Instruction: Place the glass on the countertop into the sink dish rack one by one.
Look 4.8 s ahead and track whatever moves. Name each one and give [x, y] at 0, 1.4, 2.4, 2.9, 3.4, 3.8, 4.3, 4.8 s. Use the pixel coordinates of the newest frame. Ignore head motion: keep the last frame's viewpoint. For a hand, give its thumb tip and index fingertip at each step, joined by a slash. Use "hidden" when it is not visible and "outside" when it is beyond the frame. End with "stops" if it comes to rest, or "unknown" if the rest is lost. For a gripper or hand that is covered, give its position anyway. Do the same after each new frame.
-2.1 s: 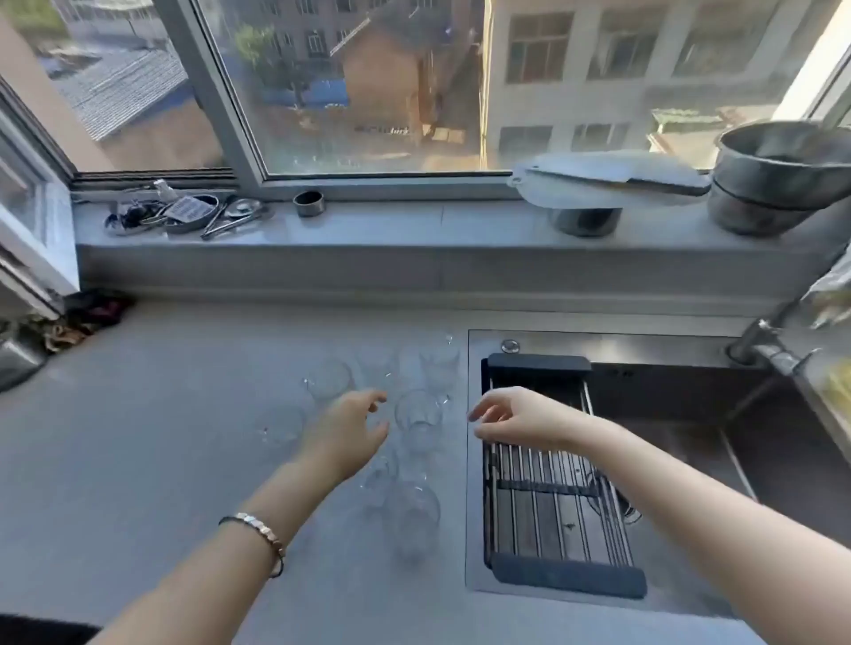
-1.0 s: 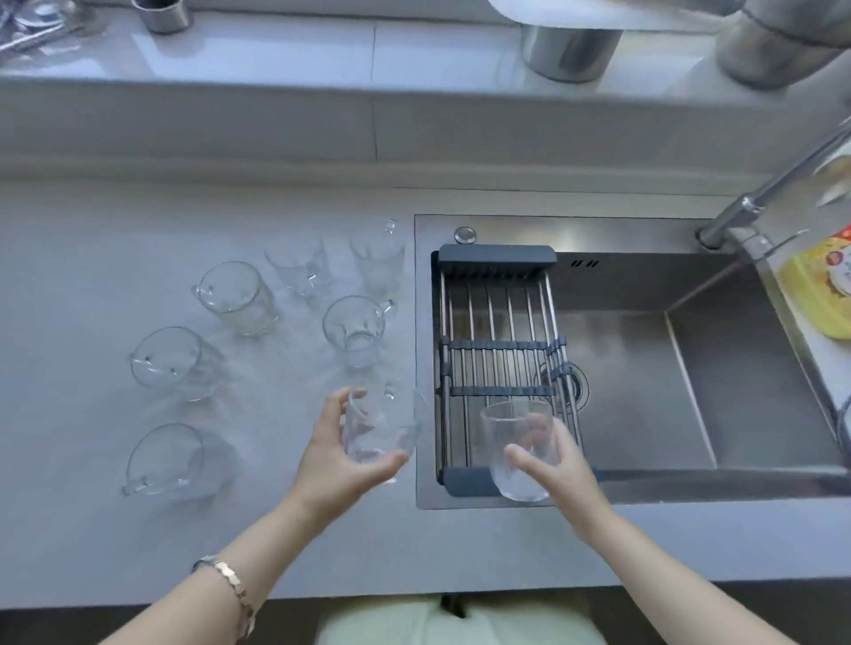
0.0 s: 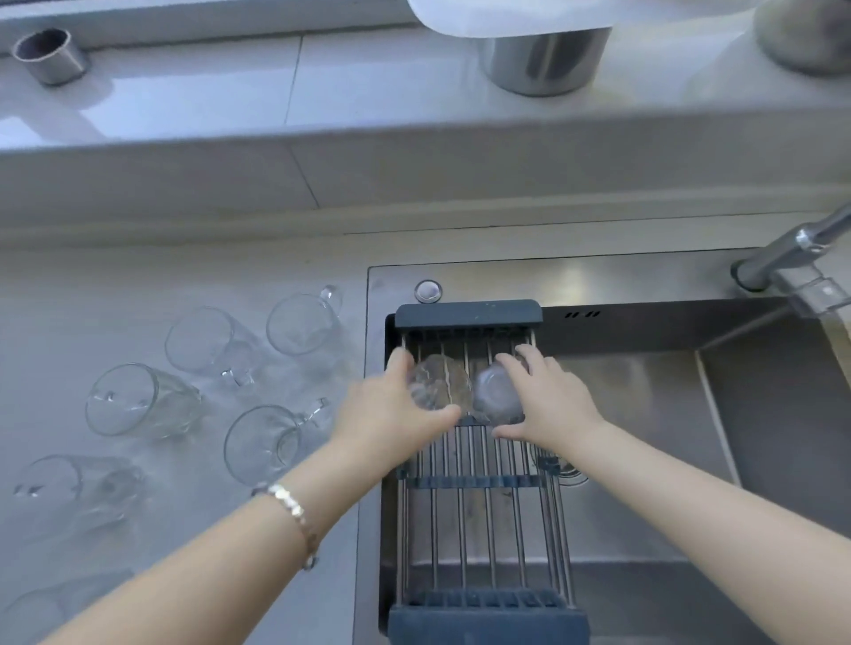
frosted glass mug: [499, 392] [496, 365] stops
clear glass mug: [266, 444] [266, 444] [435, 525] [431, 447] stops
clear glass mug: [213, 346] [213, 346] [235, 383] [304, 474] [461, 509] [515, 450] [482, 445] [484, 451]
left hand: [458, 403]/[417, 371] [204, 454]/[192, 409] [213, 411]/[251, 350] [297, 511]/[296, 420] [440, 493]/[439, 463] [367, 498]/[376, 482] [252, 444]/[261, 423] [164, 423]/[127, 354]
right hand: [489, 426]/[498, 352] [336, 501]/[361, 422] [417, 556]/[457, 496] [406, 454]/[446, 408] [450, 578]/[486, 481] [481, 465]/[538, 425] [452, 468]/[486, 396] [279, 359]/[334, 313]

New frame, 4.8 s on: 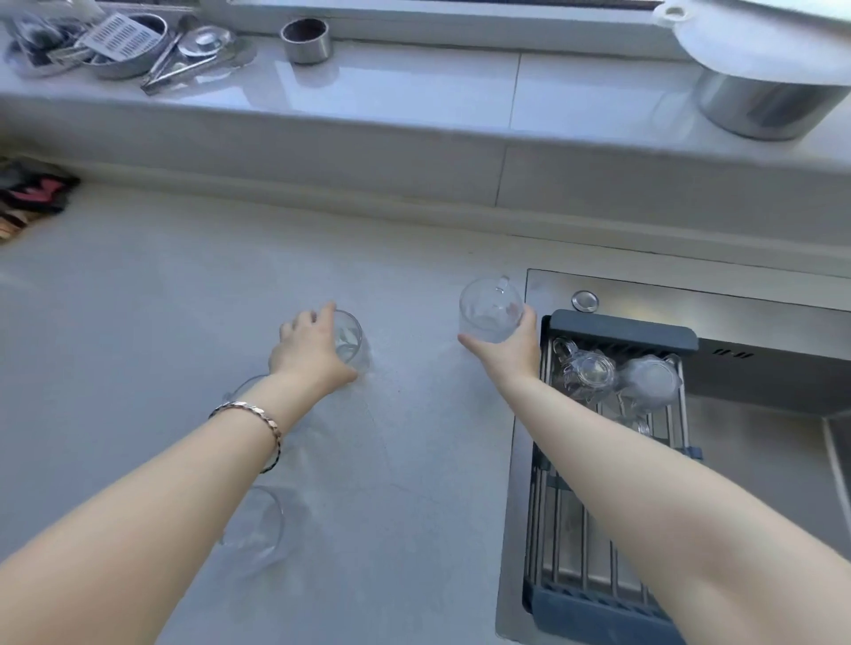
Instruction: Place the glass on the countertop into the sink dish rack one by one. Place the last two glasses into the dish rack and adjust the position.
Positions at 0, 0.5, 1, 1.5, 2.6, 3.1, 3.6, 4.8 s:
frosted glass mug: [491, 310] [629, 535] [577, 495] hidden [590, 497] stops
clear glass mug: [339, 339] [466, 443] [484, 507] [654, 577] [665, 523] [663, 504] [668, 509] [668, 509]
clear glass mug: [250, 396] [250, 396] [250, 396] [250, 396] [250, 396] [250, 396] [250, 396] [684, 620]
frosted glass mug: [253, 525] [253, 525] [253, 525] [253, 525] [253, 525] [253, 525] [259, 515] [505, 551]
left hand: [355, 369]/[329, 302] [488, 476]/[461, 388] [507, 543]/[481, 441] [672, 548]/[607, 512] [563, 510]/[593, 454] [402, 545]/[414, 515] [287, 550]/[260, 467] [535, 594]/[507, 490]
right hand: [460, 334]/[508, 303] [605, 550]/[626, 499] [555, 504]/[590, 463] outside/[688, 554] [637, 523]/[704, 495] [655, 528]/[677, 519] [345, 481]/[360, 424] outside/[686, 565]

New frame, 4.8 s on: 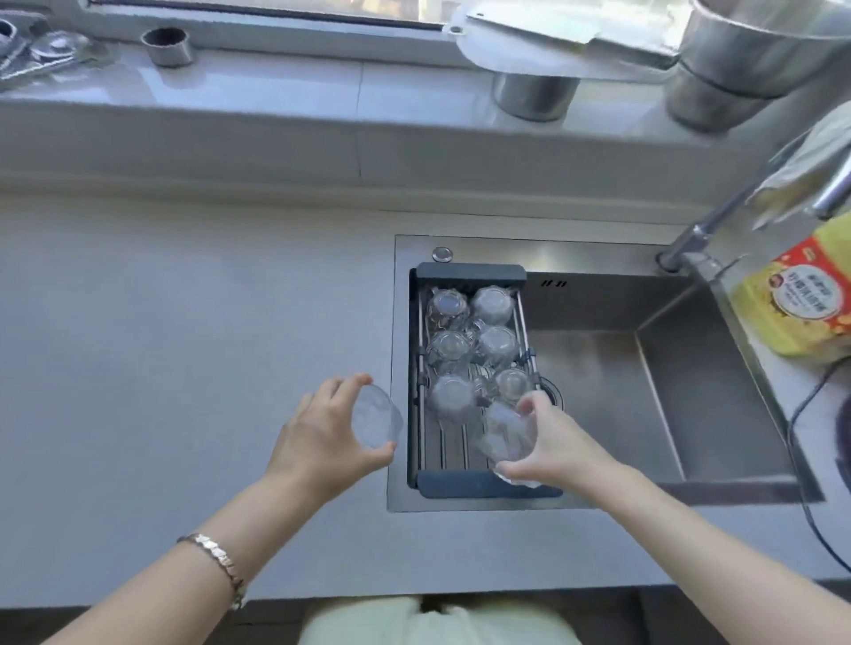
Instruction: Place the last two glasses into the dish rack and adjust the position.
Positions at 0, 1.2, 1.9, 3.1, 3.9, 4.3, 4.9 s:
clear glass mug: [509, 442] [462, 445] hidden [453, 444] stops
frosted glass mug: [374, 416] [380, 436] [447, 409] [529, 433] [518, 434] stops
left hand: [395, 436]/[371, 372] [404, 456]/[378, 390] [445, 381]/[417, 365] [455, 450]/[474, 414] [449, 449]/[472, 415] [445, 447]/[470, 414] [466, 417]/[461, 415]
right hand: [501, 466]/[513, 411] [474, 507]/[458, 441] [454, 470]/[471, 379] [505, 423]/[545, 418] [505, 445]/[528, 414] [504, 446]/[535, 419] [508, 436]/[528, 403]

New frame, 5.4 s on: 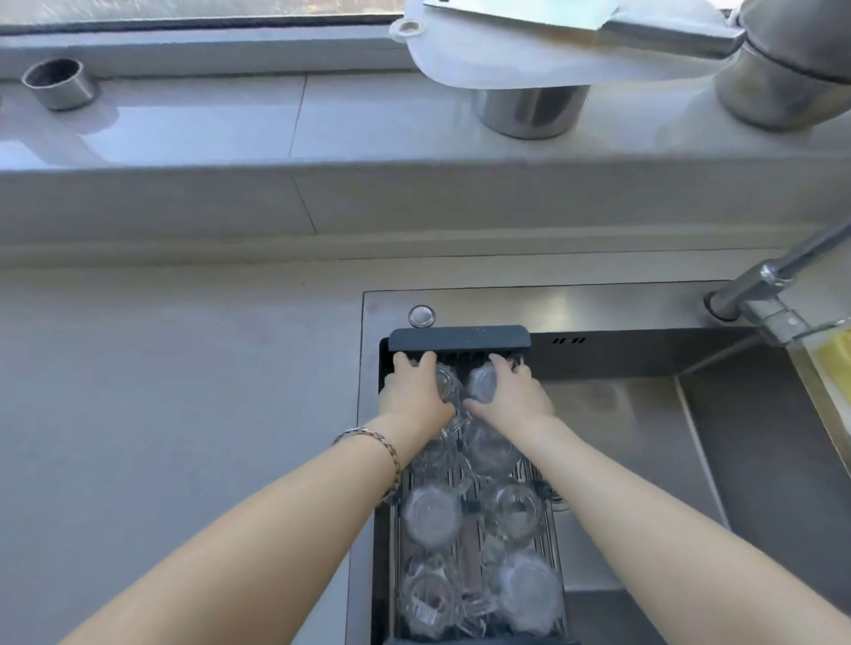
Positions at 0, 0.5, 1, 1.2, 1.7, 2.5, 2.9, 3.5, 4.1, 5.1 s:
clear glass mug: [433, 455] [433, 455] [433, 455] [433, 455] [433, 455] [435, 449] [435, 432] [432, 430] [428, 436] [428, 436]
clear glass mug: [489, 450] [489, 450] [489, 450] [489, 450] [489, 450] [483, 441] [520, 438] [487, 434] stops
left hand: [450, 401]/[432, 359] [458, 403]/[436, 358] [431, 395]/[470, 374] [418, 391]/[459, 365] [379, 424]/[428, 373] [432, 467]/[437, 411] [437, 456]/[437, 405] [437, 453]/[433, 402] [444, 537]/[451, 472] [441, 532]/[442, 467]
right hand: [463, 399]/[493, 354] [472, 394]/[498, 358] [473, 396]/[497, 359] [471, 397]/[497, 359] [456, 376]/[493, 346] [481, 462]/[477, 407] [489, 442]/[540, 419] [471, 454]/[506, 411] [496, 538]/[499, 466] [529, 517]/[486, 529]

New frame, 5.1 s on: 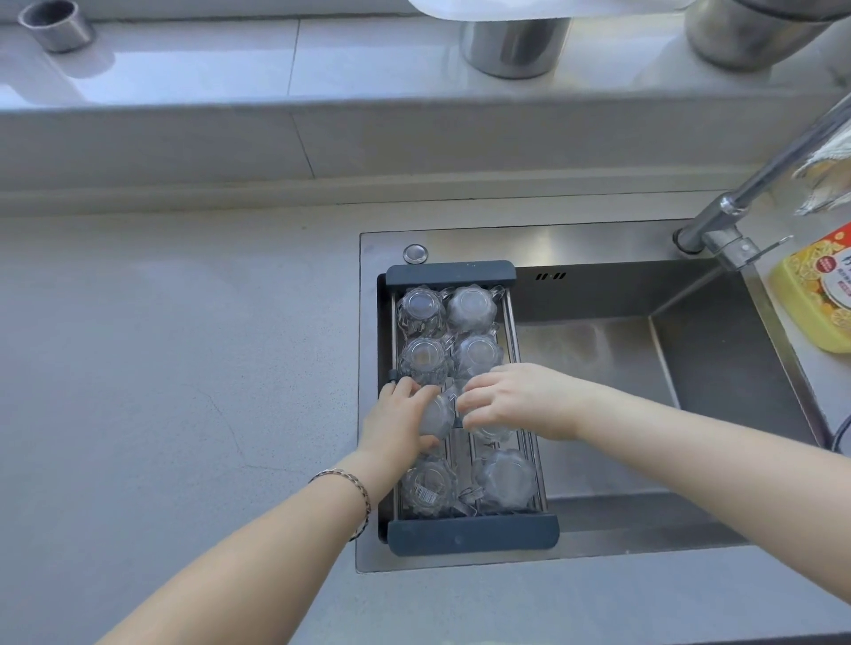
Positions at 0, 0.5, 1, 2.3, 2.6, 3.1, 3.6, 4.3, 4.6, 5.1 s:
clear glass mug: [428, 487] [428, 487] [428, 487] [428, 487] [428, 487] [440, 485] [436, 470] [430, 473] stops
frosted glass mug: [505, 480] [505, 480] [505, 480] [505, 480] [505, 480] [500, 473] [537, 476] [486, 474] stops
left hand: [437, 435]/[437, 383] [439, 438]/[440, 383] [440, 438]/[441, 384] [440, 435]/[439, 381] [440, 464]/[448, 409] [420, 498]/[458, 467] [451, 487]/[435, 451] [454, 494]/[431, 447] [444, 498]/[435, 435] [442, 492]/[429, 441]
right hand: [514, 413]/[477, 424] [516, 413]/[458, 413] [455, 432]/[496, 384] [480, 439]/[499, 390] [497, 443]/[515, 390] [494, 501]/[482, 446] [520, 472]/[547, 450] [491, 457]/[507, 483] [475, 469]/[494, 478] [484, 469]/[503, 441]

